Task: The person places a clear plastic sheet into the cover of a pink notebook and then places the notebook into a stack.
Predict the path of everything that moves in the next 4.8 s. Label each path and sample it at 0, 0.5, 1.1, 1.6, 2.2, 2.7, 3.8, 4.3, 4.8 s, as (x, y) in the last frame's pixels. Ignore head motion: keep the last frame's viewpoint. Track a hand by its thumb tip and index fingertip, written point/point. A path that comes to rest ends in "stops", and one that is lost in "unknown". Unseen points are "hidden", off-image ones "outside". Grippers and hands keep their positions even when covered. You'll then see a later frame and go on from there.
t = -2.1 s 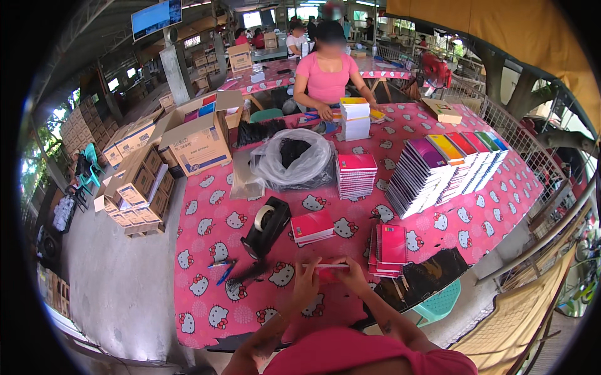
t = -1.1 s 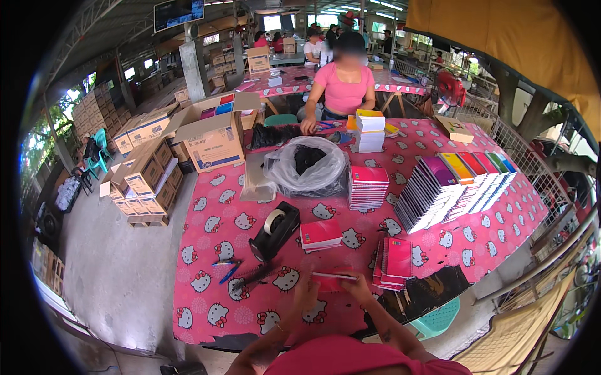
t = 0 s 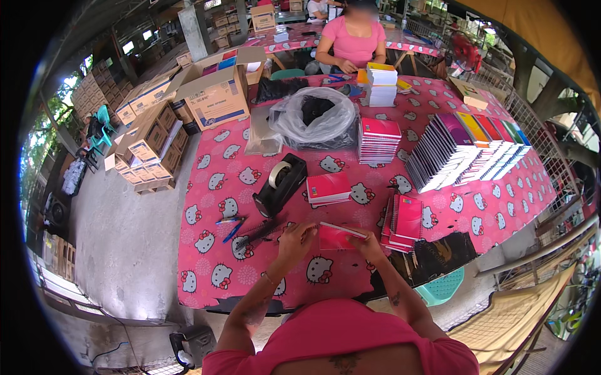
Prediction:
left hand: (314, 231)/(313, 225) (321, 229)/(320, 223) (337, 242)/(326, 214) (338, 240)/(330, 211) (348, 251)/(343, 224) (349, 242)/(347, 215) (349, 234)/(351, 225) (352, 236)/(352, 228) (351, 241)/(352, 232)
right hand: (347, 239)/(344, 228) (346, 239)/(343, 230) (348, 230)/(346, 219) (345, 233)/(341, 223) (349, 232)/(344, 220) (343, 232)/(339, 220) (342, 237)/(340, 228) (362, 237)/(357, 225) (361, 239)/(363, 236)

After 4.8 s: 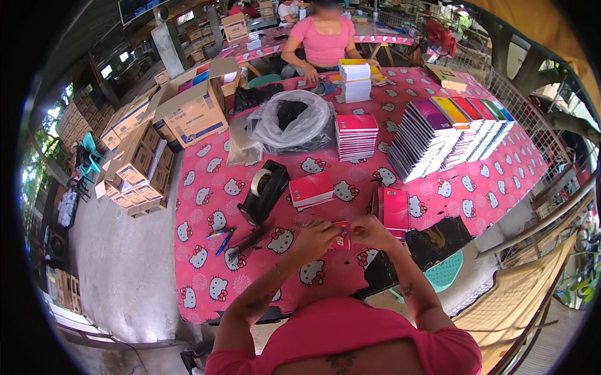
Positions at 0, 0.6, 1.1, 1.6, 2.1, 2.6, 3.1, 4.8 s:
pink notebook: (341, 229) (382, 196) (396, 205) stops
pink notebook: (341, 242) (341, 242) (334, 277) (333, 297) (320, 259) (324, 234) (326, 235) (326, 230)
left hand: (339, 239)/(340, 231) (331, 223)/(326, 207) (331, 293)/(332, 266) (328, 310)/(333, 289) (294, 241)/(291, 232) (290, 233)/(288, 225) (301, 234)/(299, 229) (322, 231)/(303, 205)
right hand: (350, 236)/(351, 233) (382, 218)/(381, 198) (344, 293)/(333, 264) (355, 302)/(338, 291) (339, 256)/(335, 248) (337, 239)/(333, 231) (338, 240)/(334, 232) (328, 235)/(321, 228)

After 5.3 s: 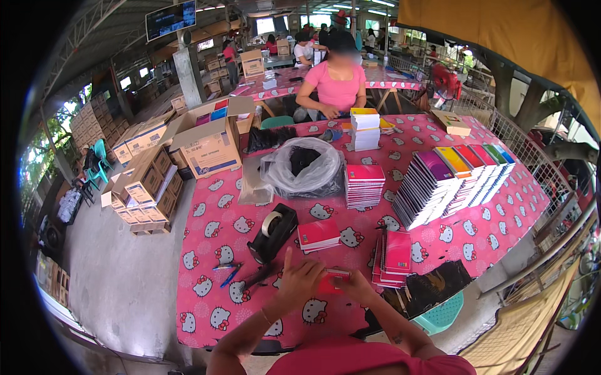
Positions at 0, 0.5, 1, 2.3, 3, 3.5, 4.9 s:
pink notebook: (331, 277) (331, 278) (328, 267) (336, 278) (337, 281) (342, 266) (395, 252)
left hand: (328, 284)/(321, 261) (333, 281)/(324, 252) (350, 291)/(339, 257) (337, 281)/(338, 270) (336, 280)/(335, 274) (339, 273)/(339, 264) (303, 232)/(302, 233)
right hand: (332, 282)/(327, 273) (332, 281)/(327, 276) (336, 273)/(330, 261) (336, 284)/(331, 275) (348, 281)/(347, 277) (348, 272)/(354, 261) (326, 234)/(332, 228)

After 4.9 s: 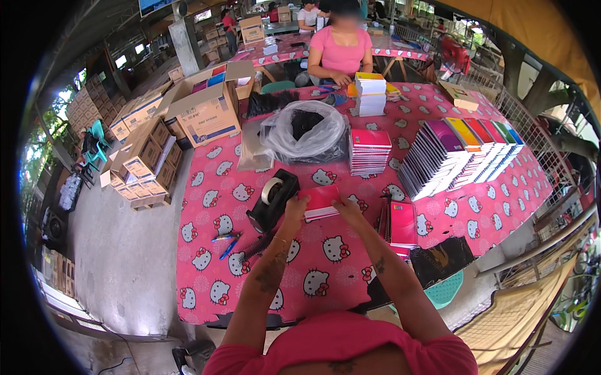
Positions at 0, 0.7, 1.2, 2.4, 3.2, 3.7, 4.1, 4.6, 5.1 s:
small stack of pink notebooks: (319, 202) (312, 205) (332, 216) (340, 221) stops
pink notebook: hidden hidden hidden (339, 262) (337, 252) (337, 255) (345, 240) stops
left hand: (308, 198)/(307, 198) (307, 215)/(303, 218) (324, 213)/(321, 206) (322, 266)/(324, 252) (269, 248)/(267, 242) (316, 257)/(314, 243) (304, 236)/(303, 228) (314, 233)/(316, 226) (311, 229)/(307, 229)
right hand: (333, 201)/(338, 194) (334, 192)/(340, 184) (327, 250)/(334, 236) (343, 263)/(346, 254) (341, 259)/(339, 250) (344, 262)/(339, 251) (352, 247)/(350, 237) stops

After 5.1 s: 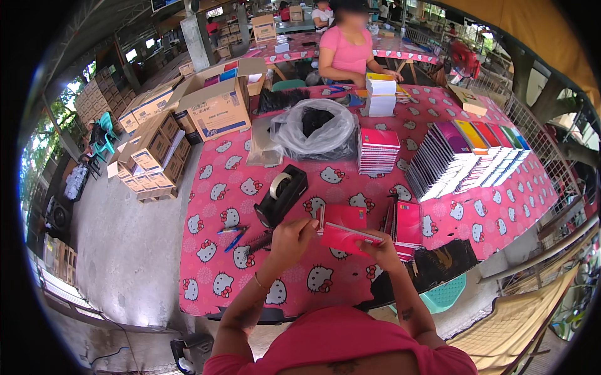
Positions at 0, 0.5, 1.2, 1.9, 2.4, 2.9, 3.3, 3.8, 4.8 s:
pink notebook: (350, 238) (348, 246) (345, 250) (347, 250) (347, 247) (347, 249) (349, 248) (350, 247) (364, 240)
left hand: (315, 225)/(312, 224) (321, 240)/(321, 231) (341, 249)/(325, 218) (344, 266)/(332, 236) (351, 265)/(345, 235) (348, 259)/(349, 238) (348, 257)/(348, 241) (349, 250)/(351, 242) (361, 236)/(364, 226)
right hand: (357, 243)/(354, 233) (355, 250)/(351, 239) (350, 250)/(349, 241) (348, 258)/(343, 246) (345, 260)/(340, 245) (346, 254)/(340, 243) (346, 254)/(340, 244) (355, 254)/(353, 240) (369, 244)/(367, 233)

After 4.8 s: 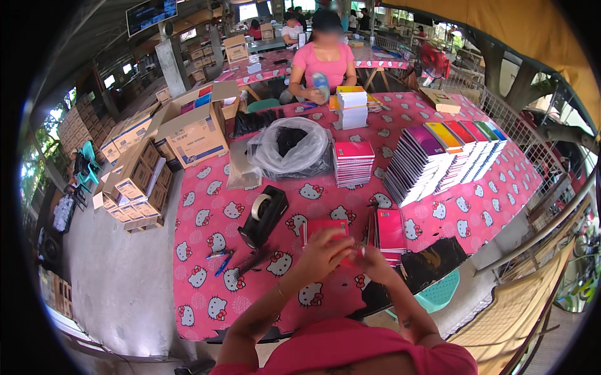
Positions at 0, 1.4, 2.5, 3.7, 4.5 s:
pink notebook: (347, 251) (389, 227) stops
left hand: (343, 249)/(344, 238) (264, 256)/(257, 250) (302, 256)/(301, 250) (325, 269)/(310, 243) (332, 266)/(314, 237)
right hand: (353, 255)/(349, 245) (333, 265)/(332, 258) (335, 265)/(332, 256) (338, 258)/(336, 248) (331, 259)/(327, 249)

